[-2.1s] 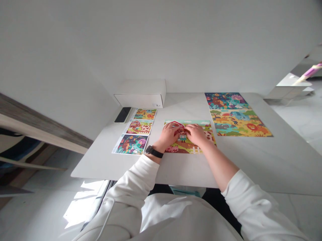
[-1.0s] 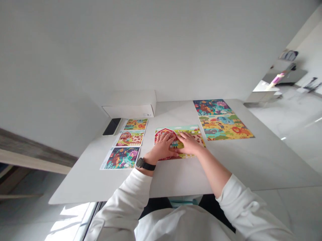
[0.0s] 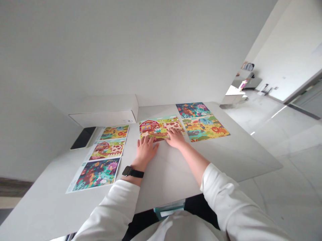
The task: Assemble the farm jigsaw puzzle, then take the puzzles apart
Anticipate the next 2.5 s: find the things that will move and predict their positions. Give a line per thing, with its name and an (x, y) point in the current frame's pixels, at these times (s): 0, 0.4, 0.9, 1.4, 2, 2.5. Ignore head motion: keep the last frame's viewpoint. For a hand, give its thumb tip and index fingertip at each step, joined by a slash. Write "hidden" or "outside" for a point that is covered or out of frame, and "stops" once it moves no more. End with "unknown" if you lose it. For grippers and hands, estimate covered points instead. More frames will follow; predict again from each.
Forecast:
left hand: (157, 144)/(155, 138) (155, 139)/(155, 134) (158, 137)/(160, 135) (155, 135)/(156, 140) (165, 144)/(162, 152) (165, 145)/(163, 153)
right hand: (165, 139)/(166, 131) (167, 134)/(167, 127) (168, 132)/(168, 126) (177, 124)/(173, 120) (167, 144)/(169, 151) (169, 142)/(171, 149)

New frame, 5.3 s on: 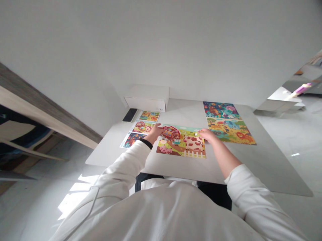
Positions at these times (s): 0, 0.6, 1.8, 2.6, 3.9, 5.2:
farm jigsaw puzzle: (182, 141) (180, 142) (181, 148) (183, 147) stops
left hand: (167, 129)/(163, 124) (167, 128)/(166, 122) (175, 128)/(170, 129) (178, 130)/(178, 129) (175, 135)/(176, 130) (177, 146)/(180, 137)
right hand: (195, 132)/(198, 134) (194, 130)/(195, 130) (187, 134)/(188, 133) (187, 129)/(190, 130) (190, 127)/(191, 129) (191, 131)/(192, 129)

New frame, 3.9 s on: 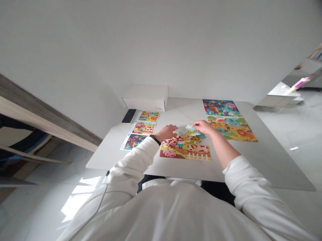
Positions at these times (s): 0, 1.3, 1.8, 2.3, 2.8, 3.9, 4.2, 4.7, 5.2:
farm jigsaw puzzle: (185, 145) (186, 147) (185, 145) (186, 146) (184, 145) (187, 141) (184, 142) (184, 140) (186, 137)
left hand: (175, 134)/(177, 130) (178, 146)/(181, 137) (161, 143)/(159, 138) (162, 144)/(161, 141) (166, 151)/(167, 143) (178, 152)/(181, 147) (181, 152)/(182, 146) (189, 156)/(190, 150) (181, 144)/(181, 147)
right hand: (190, 126)/(192, 128) (192, 130)/(193, 128) (218, 146)/(217, 144) (212, 149)/(212, 146) (201, 152)/(203, 142) (212, 137)/(211, 129) (197, 138)/(194, 132) (202, 155)/(198, 149) (201, 147)/(198, 146)

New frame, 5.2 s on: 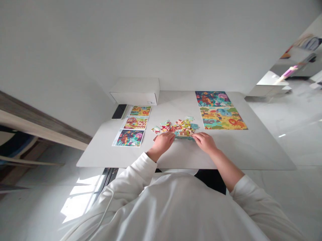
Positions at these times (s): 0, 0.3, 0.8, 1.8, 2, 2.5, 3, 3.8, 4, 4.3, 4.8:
left hand: (174, 137)/(174, 139) (171, 135)/(174, 135) (165, 139)/(170, 138) (178, 136)/(180, 123) (177, 134)/(179, 127) (175, 128)/(176, 125) (164, 125)/(166, 121) (164, 136)/(168, 126) unknown
right hand: (194, 138)/(191, 138) (188, 143)/(185, 142) (192, 135)/(185, 131) (192, 139)/(190, 133) (191, 138)/(189, 132) (180, 127)/(178, 125) (186, 123)/(187, 121) (186, 131)/(185, 124) (187, 134)/(189, 127) (187, 133)/(188, 127) (193, 127)/(192, 123)

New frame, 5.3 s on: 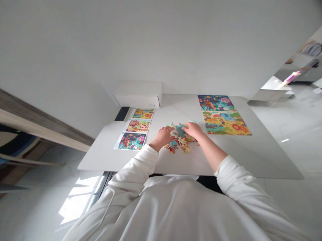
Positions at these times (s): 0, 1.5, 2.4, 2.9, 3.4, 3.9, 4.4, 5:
left hand: (174, 137)/(175, 129) (172, 135)/(171, 135) (166, 134)/(168, 135) (168, 134)/(169, 133) (175, 147)/(175, 136) (174, 144)/(176, 135) (175, 143)/(177, 132) (179, 146)/(180, 136)
right hand: (183, 129)/(185, 126) (192, 136)/(190, 131) (183, 131)/(182, 128) (185, 129)/(184, 129) (184, 131)/(182, 128) (186, 127)/(184, 125) (194, 138)/(195, 131) (185, 135)/(185, 133)

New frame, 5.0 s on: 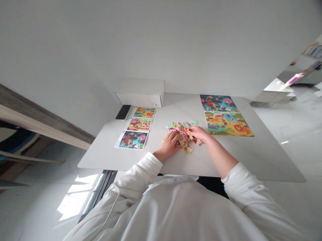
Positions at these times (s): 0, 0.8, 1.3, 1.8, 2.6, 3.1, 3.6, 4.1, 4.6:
farm jigsaw puzzle: (183, 137) (183, 136) (182, 136) (184, 136) (182, 130) (181, 112) (181, 104) (183, 101) (182, 100)
farm puzzle piece with white fence: hidden hidden hidden hidden hidden (186, 136) (186, 136) (186, 136) (187, 126)
left hand: (181, 146)/(181, 135) (177, 137)/(177, 127) (177, 134)/(180, 126) (186, 150)/(184, 133) (180, 140)/(179, 124) (178, 119)/(177, 109) (178, 108)/(177, 100) (180, 108)/(179, 100) (175, 111)/(175, 107)
right hand: (187, 135)/(187, 133) (191, 129)/(189, 124) (188, 141)/(183, 136) (183, 126)/(180, 124) (187, 137)/(188, 123) (185, 120)/(186, 109) (183, 108)/(185, 100) (185, 126)/(183, 122) (188, 119)/(186, 119)

